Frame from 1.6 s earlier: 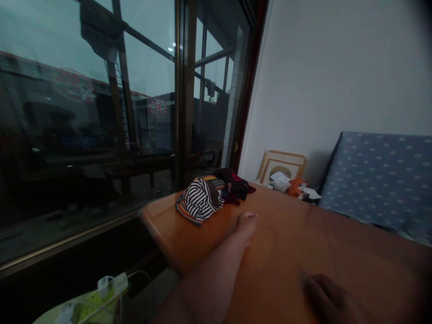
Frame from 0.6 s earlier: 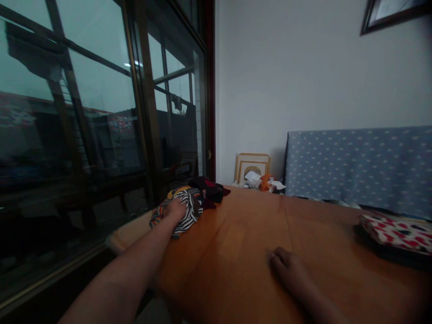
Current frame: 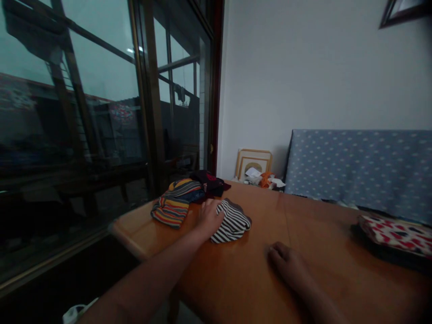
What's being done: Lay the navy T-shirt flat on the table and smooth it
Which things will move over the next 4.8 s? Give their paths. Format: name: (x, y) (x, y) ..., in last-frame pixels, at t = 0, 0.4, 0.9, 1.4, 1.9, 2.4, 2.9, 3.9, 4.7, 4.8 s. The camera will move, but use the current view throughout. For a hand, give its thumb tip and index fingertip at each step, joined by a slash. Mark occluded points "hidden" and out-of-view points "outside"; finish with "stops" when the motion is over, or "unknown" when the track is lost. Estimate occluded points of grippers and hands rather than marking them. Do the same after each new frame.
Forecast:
black-and-white striped garment: (229, 222) (225, 209) (234, 254) (239, 248) (227, 187) (242, 196) stops
multicolour striped garment: (175, 202) (175, 202) (175, 202) (175, 202) (175, 202) (176, 197) (189, 216) (202, 215) (222, 237) (222, 236)
left hand: (223, 215)/(224, 209) (220, 190)/(222, 191) (239, 225)/(235, 218) (247, 235)/(247, 228) (216, 181)/(209, 177) (183, 212)/(177, 210) (208, 236)/(205, 234) (217, 240)/(217, 233) (225, 232)/(226, 231) (227, 229)/(228, 229)
right hand: (271, 250)/(271, 257) (272, 249)/(272, 256) (279, 237)/(281, 250) (276, 242)/(279, 253) stops

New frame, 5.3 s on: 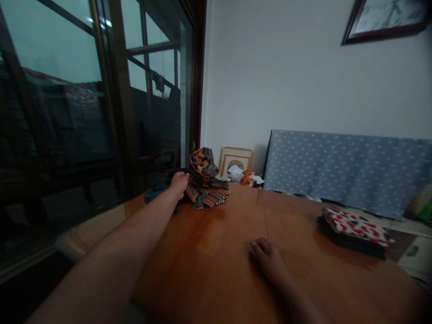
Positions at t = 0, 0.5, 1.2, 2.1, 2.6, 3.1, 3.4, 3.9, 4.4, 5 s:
multicolour striped garment: (205, 178) (204, 188) stops
navy T-shirt: (157, 193) (165, 196) (207, 243) (227, 246) (225, 244) (225, 247) (226, 249) (236, 249) (242, 251) (244, 251)
left hand: (190, 175)/(191, 176) (176, 205)/(175, 206) (244, 230)/(242, 234) (228, 229)/(227, 228) (216, 227)/(212, 220) (218, 213)/(217, 213) (220, 214)/(218, 211) (227, 233)/(225, 224) unknown
right hand: (254, 245)/(254, 253) (254, 245)/(255, 253) (259, 235)/(261, 247) (291, 236)/(291, 240) (297, 234)/(295, 235) (253, 246)/(260, 235) (265, 241)/(267, 247) (285, 232)/(282, 238) (289, 234)/(286, 238) (298, 237)/(296, 233)

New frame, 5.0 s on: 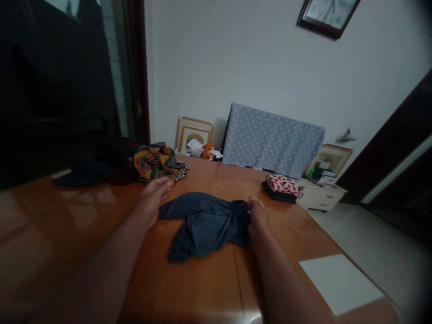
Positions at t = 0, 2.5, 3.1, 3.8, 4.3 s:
navy T-shirt: (206, 222) (204, 205) (199, 204) (212, 211) (199, 229)
left hand: (172, 184)/(170, 181) (149, 173)/(152, 167) (181, 208)/(183, 195) (178, 206)/(176, 208) (186, 214)/(182, 200)
right hand: (251, 200)/(249, 198) (261, 194)/(254, 192) (214, 229)/(214, 216) (265, 198)/(265, 199) (241, 199)/(243, 199)

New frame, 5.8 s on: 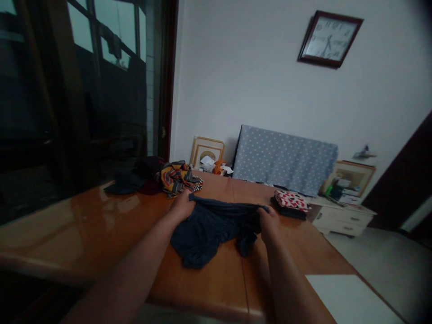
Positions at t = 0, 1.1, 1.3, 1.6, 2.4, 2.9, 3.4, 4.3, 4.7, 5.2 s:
navy T-shirt: (216, 227) (220, 216) (228, 237) (228, 278) (228, 210) (228, 208) (227, 230) (231, 242) (231, 241) (229, 243)
left hand: (193, 202)/(194, 198) (168, 171)/(171, 159) (172, 169)/(177, 156) (178, 237)/(190, 229) (201, 210)/(195, 218) (208, 217)/(204, 220) (172, 217)/(171, 214) (155, 258)/(151, 257) (182, 255)/(181, 254) (183, 245)/(180, 247)
right hand: (258, 209)/(258, 206) (293, 199)/(292, 194) (301, 198)/(297, 191) (291, 240)/(285, 230) (257, 219)/(259, 224) (253, 232)/(255, 234) (297, 251)/(297, 249) (336, 293)/(345, 288) (310, 271)/(310, 265) (311, 276)/(312, 277)

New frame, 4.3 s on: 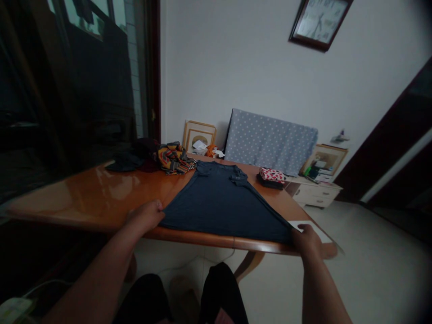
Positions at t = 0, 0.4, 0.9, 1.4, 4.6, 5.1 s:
black-and-white striped garment: (192, 165) (192, 165) (192, 165) (192, 165) (136, 183) (139, 185)
multicolour striped garment: (173, 157) (173, 157) (173, 157) (173, 157) (120, 169) (126, 169)
navy T-shirt: (221, 203) (222, 202) (220, 206) (214, 207) (214, 207) (212, 203)
left hand: (162, 214)/(160, 213) (184, 209)/(183, 210) (184, 205)/(182, 207) (176, 177)/(175, 180) (159, 172)/(157, 169) (185, 184)/(183, 182)
right hand: (293, 230)/(300, 228) (277, 217)/(278, 214) (279, 222)/(280, 224) (245, 198)/(247, 197) unknown

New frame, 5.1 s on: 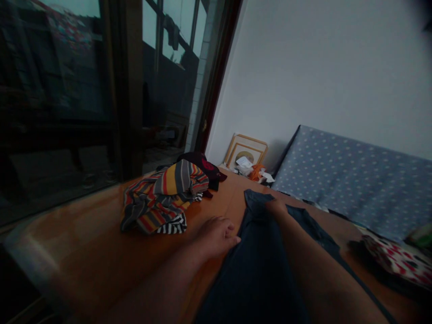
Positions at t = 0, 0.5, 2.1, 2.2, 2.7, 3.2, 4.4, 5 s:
navy T-shirt: (273, 281) (267, 265) (261, 262) (258, 263) (260, 279) (273, 294) (311, 315) outside
left hand: (239, 242)/(235, 233) (243, 264)/(249, 247) (227, 247)/(232, 235) (226, 246)/(231, 237) (227, 243)/(230, 242) (227, 245)/(229, 242) (225, 242)/(227, 239) (219, 242)/(222, 238)

